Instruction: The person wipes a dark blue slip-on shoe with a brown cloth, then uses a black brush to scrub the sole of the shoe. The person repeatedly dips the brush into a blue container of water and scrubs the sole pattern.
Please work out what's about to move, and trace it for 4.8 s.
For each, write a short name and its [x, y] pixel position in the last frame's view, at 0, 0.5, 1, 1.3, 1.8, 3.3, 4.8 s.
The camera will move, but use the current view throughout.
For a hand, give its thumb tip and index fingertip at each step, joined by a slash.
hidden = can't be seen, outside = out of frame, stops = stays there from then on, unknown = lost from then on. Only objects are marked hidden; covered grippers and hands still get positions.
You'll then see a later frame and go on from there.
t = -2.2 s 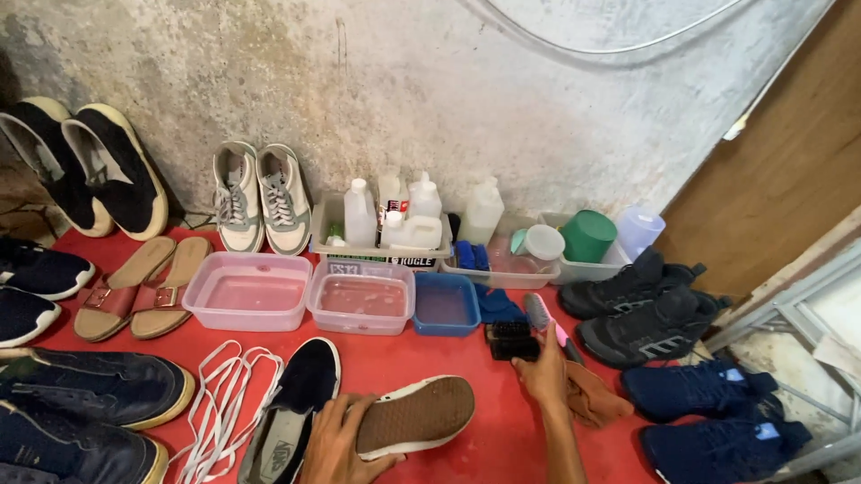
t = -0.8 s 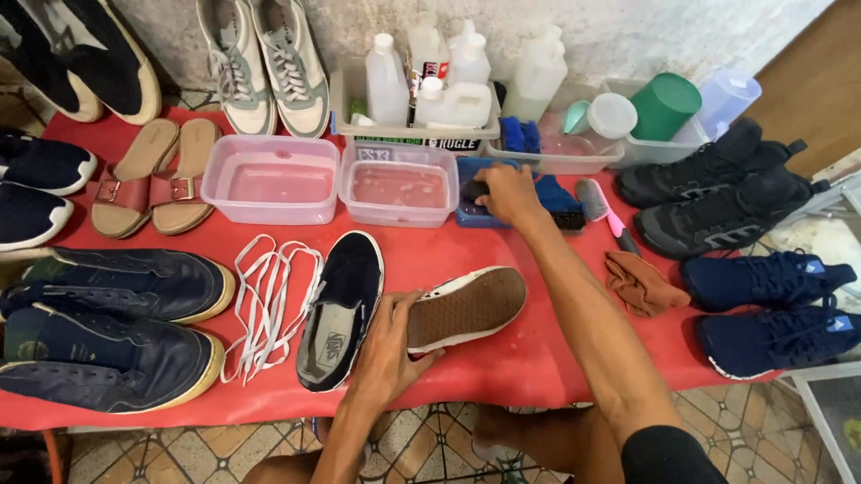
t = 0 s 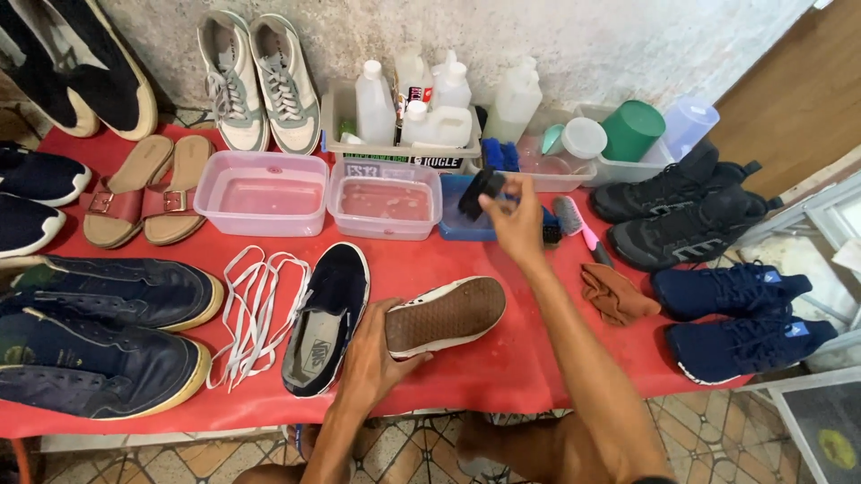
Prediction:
black scrubbing brush: [480, 194] [440, 312] [462, 316] [446, 306] [454, 310] [455, 321] [431, 335]
right hand: [484, 204]/[503, 180] [439, 322]/[418, 298] [469, 325]/[450, 297] [451, 318]/[440, 291] [461, 321]/[446, 295] [457, 329]/[440, 304] [445, 348]/[421, 323]

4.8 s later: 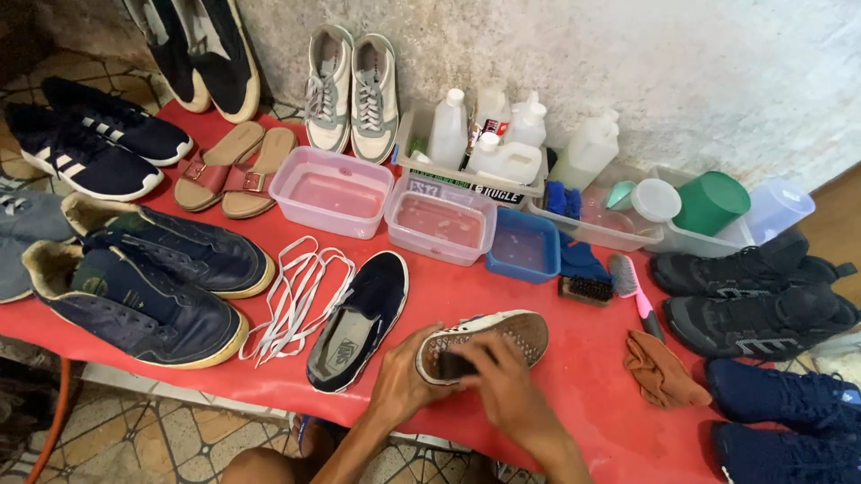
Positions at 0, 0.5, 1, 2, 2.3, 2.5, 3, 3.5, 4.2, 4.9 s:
dark blue slip-on shoe with brown sole: [482, 342] [480, 343] [480, 343] [478, 346] [478, 350] [473, 354] [472, 351] [480, 346] [475, 349] [469, 353]
black scrubbing brush: [457, 363] [454, 368] [451, 372] [460, 356] [539, 318] [490, 342] [519, 323] [462, 364] [467, 351] [508, 332]
right hand: [468, 380]/[450, 348] [463, 382]/[446, 351] [462, 387]/[440, 354] [486, 371]/[472, 335] [537, 328]/[537, 304] [503, 354]/[490, 321] [524, 335]/[517, 317] [446, 377]/[456, 353] [458, 352]/[467, 335] [496, 333]/[503, 321]

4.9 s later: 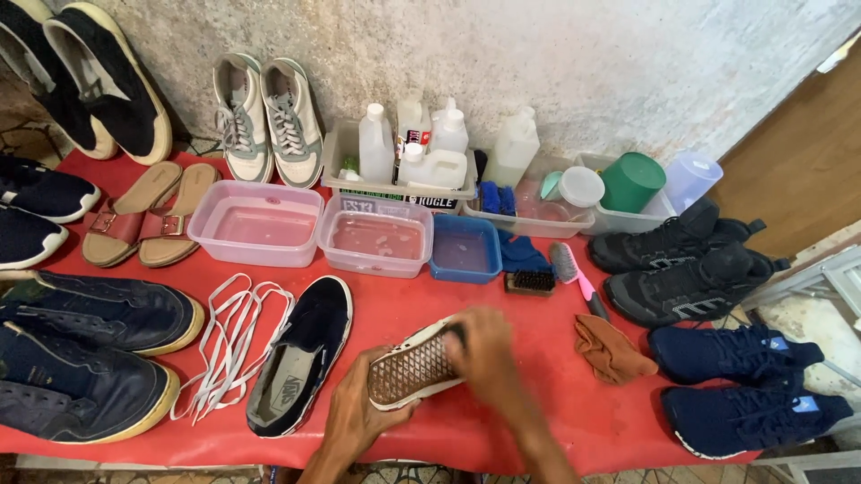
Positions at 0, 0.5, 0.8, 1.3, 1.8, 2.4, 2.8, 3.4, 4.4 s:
dark blue slip-on shoe with brown sole: [424, 363] [423, 359] [424, 360] [424, 356] [437, 346] [436, 348] [434, 355] [427, 360] [440, 349]
black scrubbing brush: [459, 335] [439, 355] [462, 332] [441, 353] [495, 318] [501, 302] [482, 305] [468, 322] [481, 352]
left hand: [414, 406]/[388, 350] [416, 404]/[386, 348] [416, 401]/[388, 348] [418, 402]/[391, 349] [429, 393]/[396, 342] [428, 396]/[393, 345] [430, 397]/[396, 348] stops
right hand: [447, 339]/[452, 325] [433, 359]/[437, 346] [455, 332]/[458, 326] [415, 374]/[440, 332] [467, 330]/[493, 307] [475, 305]/[499, 292] [455, 313]/[476, 292] [441, 330]/[464, 303] [460, 376]/[476, 336]

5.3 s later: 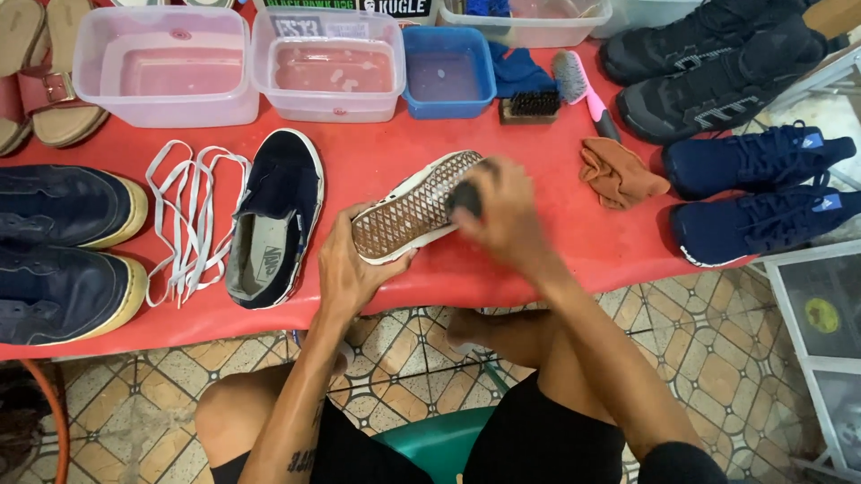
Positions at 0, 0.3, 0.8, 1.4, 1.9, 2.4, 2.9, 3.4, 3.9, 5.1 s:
black scrubbing brush: [468, 195] [468, 205] [444, 224] [493, 162] [497, 167] [487, 186] [467, 190] [447, 194] [399, 225] [451, 178]
left hand: [415, 256]/[372, 209] [417, 257]/[371, 208] [416, 257]/[373, 210] [416, 257]/[371, 209] [412, 258]/[367, 210] [412, 259]/[367, 210] [410, 259]/[367, 213] [408, 259]/[366, 212] [405, 262]/[366, 213] [397, 258]/[365, 212]
right hand: [446, 221]/[464, 180] [445, 223]/[466, 184] [425, 245]/[442, 198] [463, 170]/[486, 148] [470, 176]/[490, 153] [459, 198]/[480, 173] [439, 205]/[461, 173] [422, 207]/[443, 174] [380, 242]/[402, 197] [395, 218]/[417, 174]

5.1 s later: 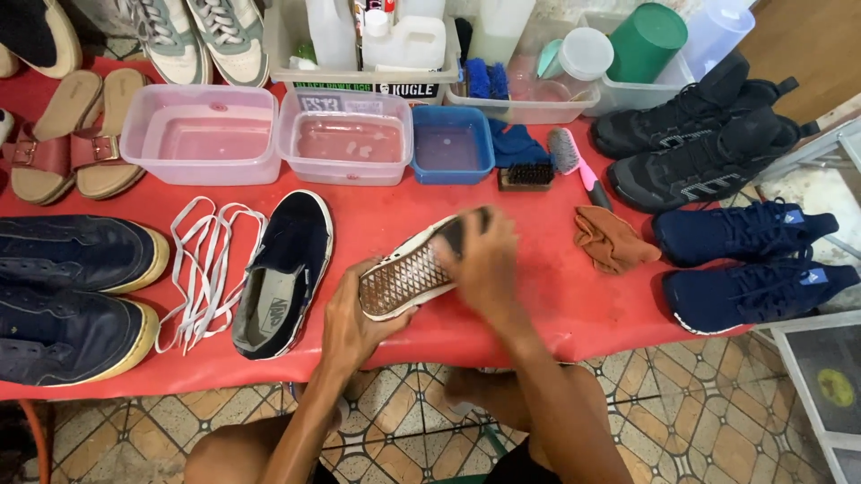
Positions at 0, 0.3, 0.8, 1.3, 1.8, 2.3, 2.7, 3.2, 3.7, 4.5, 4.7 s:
black scrubbing brush: [460, 234] [396, 287] [427, 269] [418, 278] [398, 292] [388, 297] [397, 290] [424, 271] [460, 247] [457, 269] [503, 233]
right hand: [408, 269]/[429, 230] [371, 307]/[390, 263] [405, 283]/[425, 239] [402, 294]/[416, 257] [381, 313]/[387, 278] [368, 311]/[373, 276] [381, 311]/[386, 275] [404, 277]/[413, 250] [444, 259]/[448, 234] [440, 276]/[449, 251] [479, 237]/[493, 221]

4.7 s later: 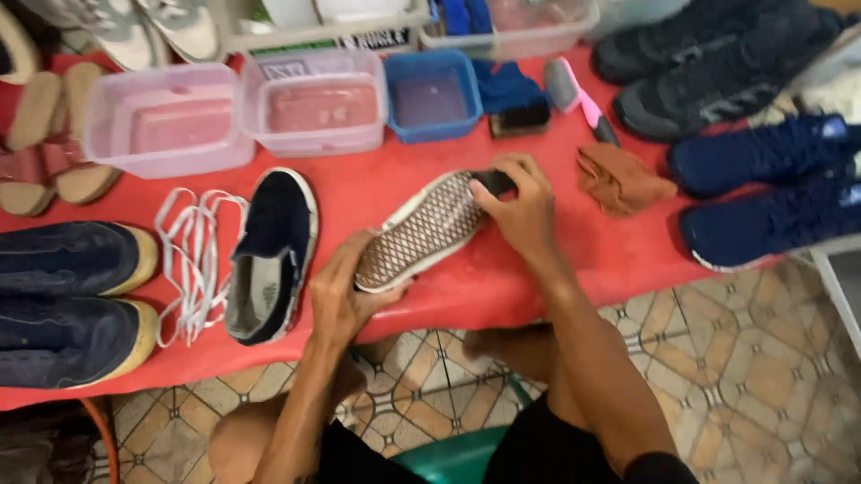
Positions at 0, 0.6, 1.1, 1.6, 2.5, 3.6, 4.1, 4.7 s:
black scrubbing brush: [494, 183] [504, 179] [503, 182] [447, 235] [480, 202] [425, 223] [414, 230] [436, 199]
right hand: [468, 190]/[482, 171] [481, 183]/[493, 166] [481, 186]/[495, 170] [428, 255]/[431, 229] [457, 214]/[468, 192] [404, 238]/[407, 213] [392, 240]/[398, 217] [409, 212]/[418, 192]

